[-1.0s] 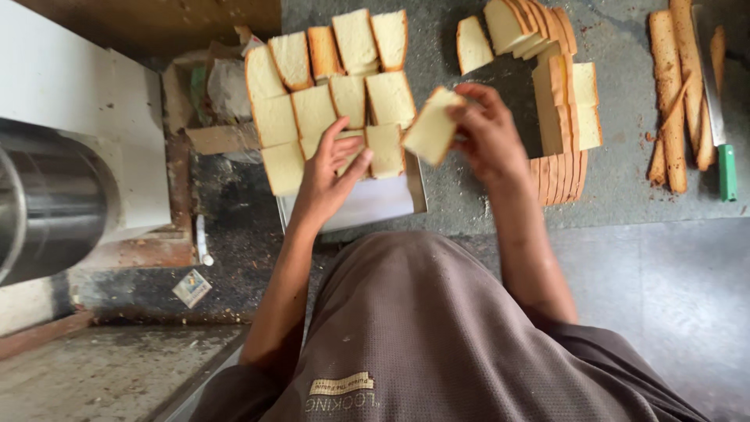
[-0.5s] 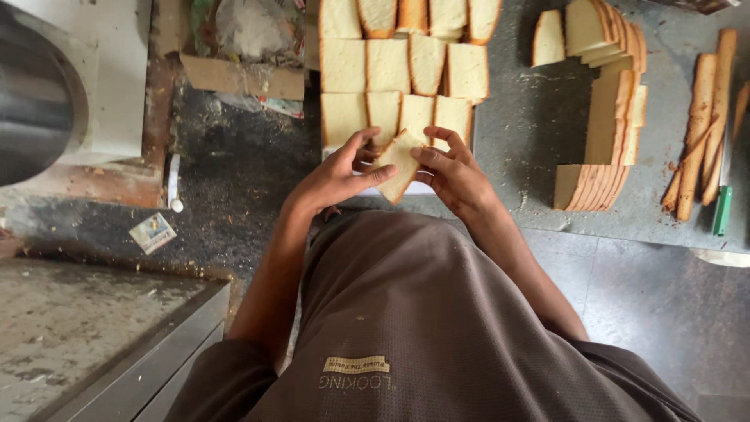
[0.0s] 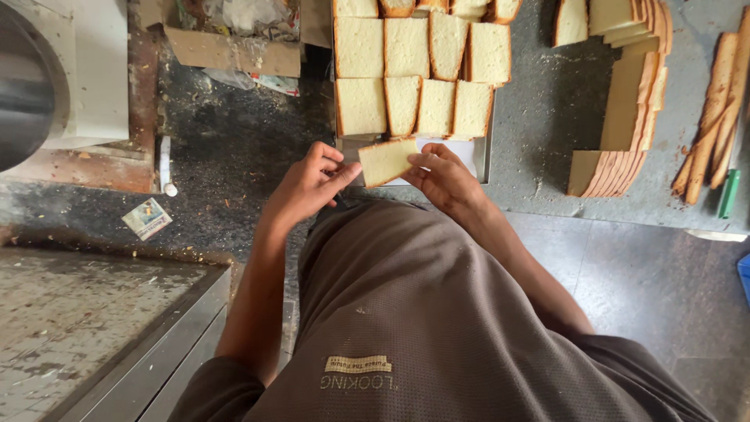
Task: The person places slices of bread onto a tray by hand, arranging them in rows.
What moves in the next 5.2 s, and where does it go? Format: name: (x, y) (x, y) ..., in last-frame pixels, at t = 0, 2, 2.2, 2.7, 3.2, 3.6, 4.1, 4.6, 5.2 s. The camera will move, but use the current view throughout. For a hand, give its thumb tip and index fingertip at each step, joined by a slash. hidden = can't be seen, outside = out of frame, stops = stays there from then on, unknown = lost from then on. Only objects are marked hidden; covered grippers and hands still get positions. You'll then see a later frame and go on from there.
bread slice: (388, 162) (382, 155) (382, 155) (382, 155) (382, 155) (368, 155) (368, 169) stops
small stack of bread slices: hidden hidden (523, 141) (465, 161) (439, 152) (429, 153) (423, 167) stops
small stack of tapered bread slices: (628, 172) (628, 172) (628, 172) (628, 172) (628, 172) (628, 172) (628, 172) (652, 172) (647, 171)
left hand: (355, 169)/(336, 158) (382, 133)/(338, 103) (380, 132)/(342, 100) (374, 125)/(347, 90) (365, 138)/(330, 105) (390, 165)/(340, 124) (423, 157)/(389, 101) (426, 167)/(398, 106) (428, 161)/(399, 104)

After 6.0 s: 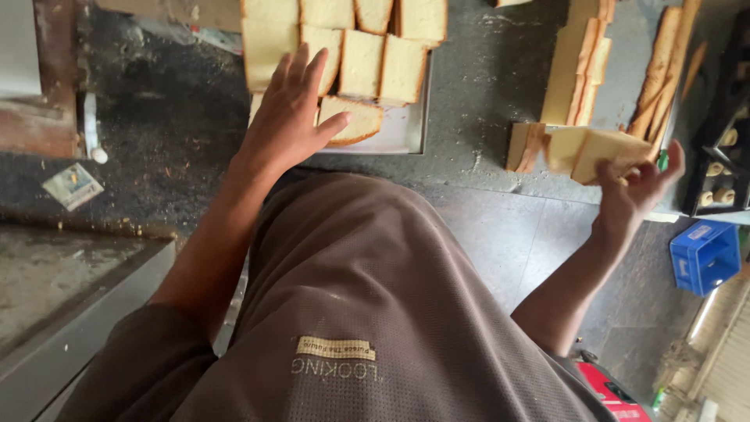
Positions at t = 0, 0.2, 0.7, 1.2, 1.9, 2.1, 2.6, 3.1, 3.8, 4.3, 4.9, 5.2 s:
small stack of tapered bread slices: (609, 157) (561, 145) (463, 131) (422, 130) (424, 118) (428, 120) (432, 128) (449, 137) stops
stack of square bread slices: (570, 73) (570, 73) (570, 73) (570, 73) (570, 73) (570, 73) (570, 73) (622, 80) (619, 83) (590, 29) outside outside
left hand: (347, 119)/(317, 50) (350, 115)/(324, 49) (349, 105)/(329, 41) (311, 61)/(284, 9) (296, 82)/(261, 36) (294, 88)/(258, 50) (313, 95)/(285, 63) (349, 72)/(309, 20) (380, 74)/(330, 20) (356, 84)/(303, 37) (330, 78)/(281, 32) (307, 79)/(261, 29)
right hand: (596, 166)/(666, 141) (567, 155)/(610, 131) (471, 135)/(495, 108) (426, 130)/(429, 111) (438, 116)/(447, 106) (447, 125)/(461, 113) (433, 136)/(450, 112) (603, 106)/(625, 97) (632, 102)/(672, 75) (598, 44)/(643, 20) outside outside

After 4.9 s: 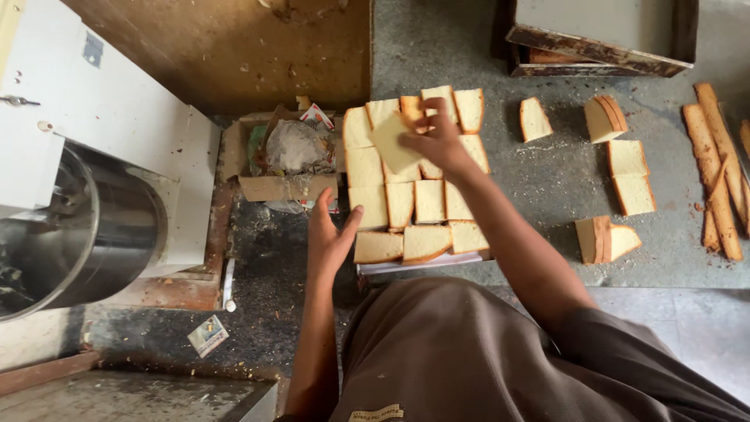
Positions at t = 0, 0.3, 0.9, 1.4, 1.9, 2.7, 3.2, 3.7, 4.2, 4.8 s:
stack of square bread slices: (397, 140) (377, 120) (395, 110) (416, 115) (448, 100) (489, 105) (457, 111) (448, 113) (452, 115) (443, 110)
bread slice: hidden hidden hidden (386, 128) (402, 122) (402, 122) (402, 122) (402, 122) (389, 126) (379, 119)
left hand: (359, 208)/(326, 188) (344, 212)/(314, 189) (328, 196)/(301, 174) (340, 208)/(312, 185) (370, 185)/(346, 159) (338, 199)/(313, 182) (354, 160)/(335, 143) (389, 162)/(383, 106) (376, 159)/(376, 110) (374, 153)/(363, 107)
right hand: (404, 139)/(424, 106) (372, 123)/(392, 88) (383, 131)/(412, 95) (405, 129)/(429, 101) (423, 110)/(451, 98) (467, 113)/(496, 105) (447, 125)/(473, 103) (445, 133)/(461, 109) (443, 155)/(444, 100) (447, 158)/(458, 105)

